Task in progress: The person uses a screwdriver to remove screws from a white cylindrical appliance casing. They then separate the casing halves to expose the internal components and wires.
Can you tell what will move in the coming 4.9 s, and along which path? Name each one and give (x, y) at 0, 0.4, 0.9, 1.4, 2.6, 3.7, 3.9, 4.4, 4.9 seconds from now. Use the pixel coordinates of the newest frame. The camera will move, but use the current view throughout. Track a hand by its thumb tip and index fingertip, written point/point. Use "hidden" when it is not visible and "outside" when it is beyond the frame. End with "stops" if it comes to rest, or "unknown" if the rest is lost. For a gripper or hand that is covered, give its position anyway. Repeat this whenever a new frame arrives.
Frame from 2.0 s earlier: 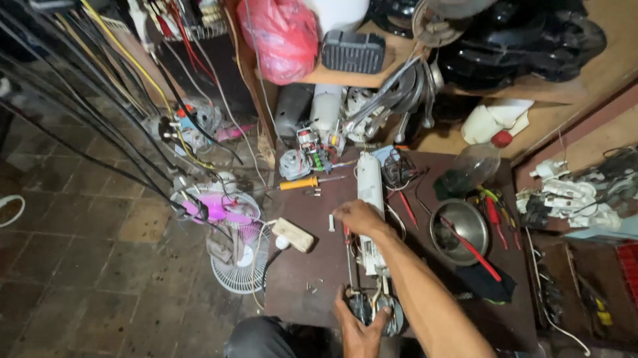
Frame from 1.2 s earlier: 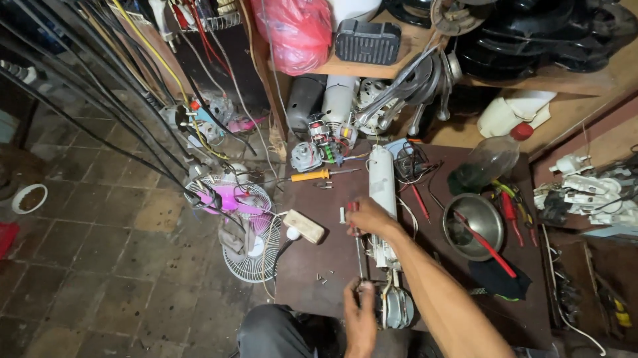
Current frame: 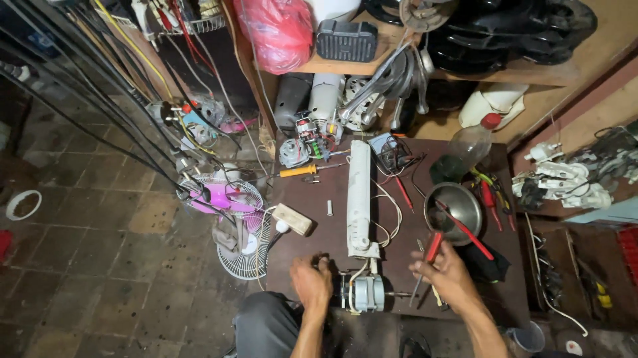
metal fan motor: (363, 293) (363, 293) (363, 293) (363, 293) (365, 296) (358, 295) (359, 296) (362, 295) (351, 307)
left hand: (321, 259)/(319, 256) (315, 271)/(307, 267) (306, 267)/(290, 257) (310, 272)/(302, 269) (349, 281)/(332, 280) (383, 294)/(339, 297) (384, 294)/(337, 301) (387, 292)/(344, 305) (373, 307)/(340, 308)
right hand: (417, 264)/(427, 237) (414, 273)/(414, 254) (471, 281)/(478, 266) (492, 286)/(491, 274) (408, 268)/(413, 261) (347, 272)/(343, 244) (352, 267)/(342, 242) (346, 244)/(353, 238) (345, 234)/(349, 225)

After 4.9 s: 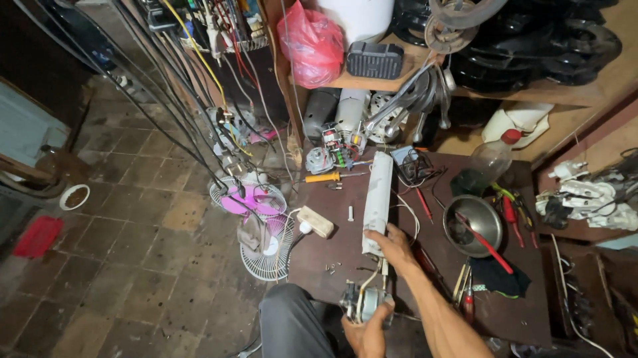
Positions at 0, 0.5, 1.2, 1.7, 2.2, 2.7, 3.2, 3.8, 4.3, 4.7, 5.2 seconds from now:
long red-handled screwdriver: (434, 273) hidden hidden hidden hidden hidden hidden (447, 274) (484, 290) (461, 308) (431, 323)
white cylindrical fan casing: (377, 206) (379, 198) (394, 202) (417, 195) (397, 200) (351, 262) (367, 268) (382, 240) (390, 240) (398, 247) (413, 263)
metal fan motor: (369, 303) (359, 303) (368, 271) (367, 262) (373, 273) stops
left hand: (390, 303)/(358, 304) (383, 318)/(340, 309) (373, 291)/(353, 268) (364, 277)/(356, 241) (358, 257)/(358, 221) (280, 244)/(334, 243) (322, 279)/(346, 261) (315, 228)/(346, 224) (341, 225)/(355, 230) (351, 240)/(365, 236) (389, 265)/(389, 245)
right hand: (366, 234)/(370, 226) (379, 227)/(376, 217) (418, 252)/(408, 232) (423, 258)/(417, 233) (426, 268)/(410, 240) (428, 279)/(397, 246) (433, 266)/(429, 230) (443, 269)/(445, 274) (489, 299)/(493, 286) (472, 330)/(464, 296) (440, 338)/(428, 314)

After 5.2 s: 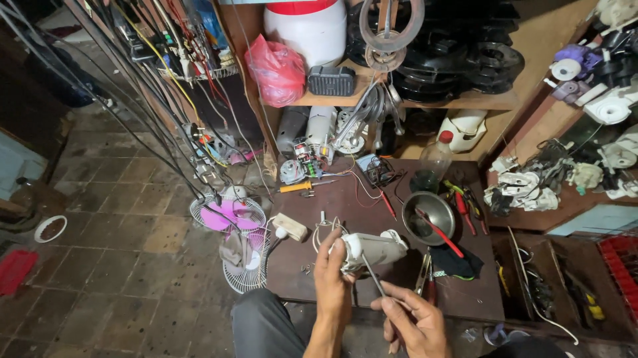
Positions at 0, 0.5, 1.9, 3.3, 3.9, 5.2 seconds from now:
long red-handled screwdriver: (383, 293) (393, 285) (409, 323) (368, 276) (389, 258) (366, 328)
white cylindrical fan casing: (371, 249) (375, 246) (339, 275) (347, 277) (368, 268) (353, 275)
metal fan motor: (341, 265) (341, 265) (341, 265) (341, 265) (357, 245) (373, 254)
left hand: (340, 242)/(343, 228) (354, 245)/(357, 237) (327, 301)/(354, 315) (296, 279)/(295, 282) (347, 258)/(350, 253) (340, 290)/(365, 304)
right hand: (386, 300)/(379, 284) (392, 293)/(393, 279) (422, 338)/(425, 313) (340, 257)/(355, 264) (360, 254)/(371, 262) (357, 334)/(356, 321)

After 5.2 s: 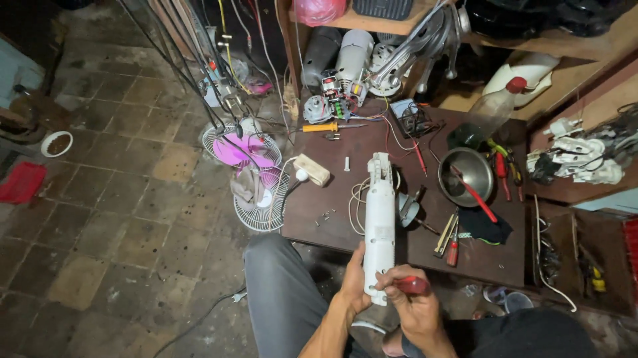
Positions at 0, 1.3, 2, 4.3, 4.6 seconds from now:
left hand: (364, 241)/(390, 257) (361, 242)/(391, 256) (362, 242)/(387, 256) (368, 245)/(370, 242) (367, 244)/(382, 256)
right hand: (392, 290)/(390, 277) (386, 325)/(386, 304) (387, 314)/(382, 306) unknown

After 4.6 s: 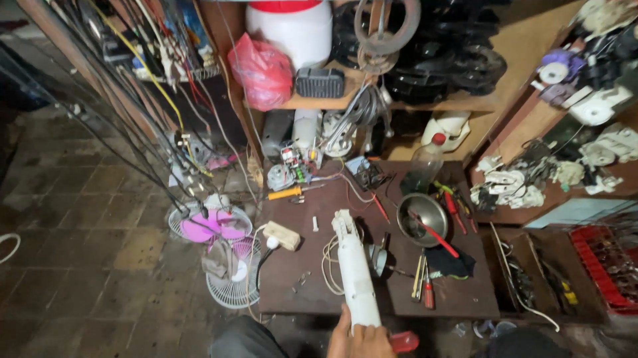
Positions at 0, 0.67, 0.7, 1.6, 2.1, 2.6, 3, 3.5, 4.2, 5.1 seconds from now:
long red-handled screwdriver: hidden (400, 340) (403, 344) outside outside (400, 353) (384, 357) (383, 355) (380, 352) (415, 353)
white cylindrical fan casing: (356, 275) (358, 275) (356, 277) (347, 285) (346, 284) (346, 287) (349, 287) (351, 284) stops
left hand: (345, 304)/(362, 315) (346, 304)/(376, 317) (346, 305)/(376, 315) (334, 305)/(363, 308) (335, 306)/(363, 310) (333, 305)/(364, 311) (336, 307)/(365, 311) (338, 305)/(364, 310) (341, 304)/(368, 314) (343, 303)/(367, 309)

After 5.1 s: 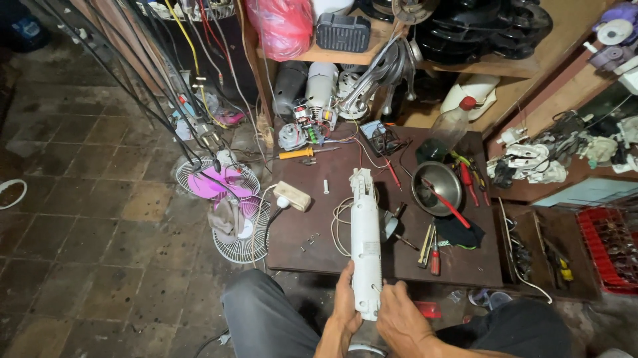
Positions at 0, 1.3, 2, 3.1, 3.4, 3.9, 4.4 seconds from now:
long red-handled screwdriver: (419, 310) (411, 306) (408, 308) (433, 267) (422, 252) (403, 242) (388, 253)
right hand: (381, 316)/(386, 304) (376, 315)/(379, 293) (371, 311)/(374, 291) (407, 264)/(402, 275) (391, 254)/(389, 256) (380, 262)/(383, 258) (400, 258)/(404, 263)

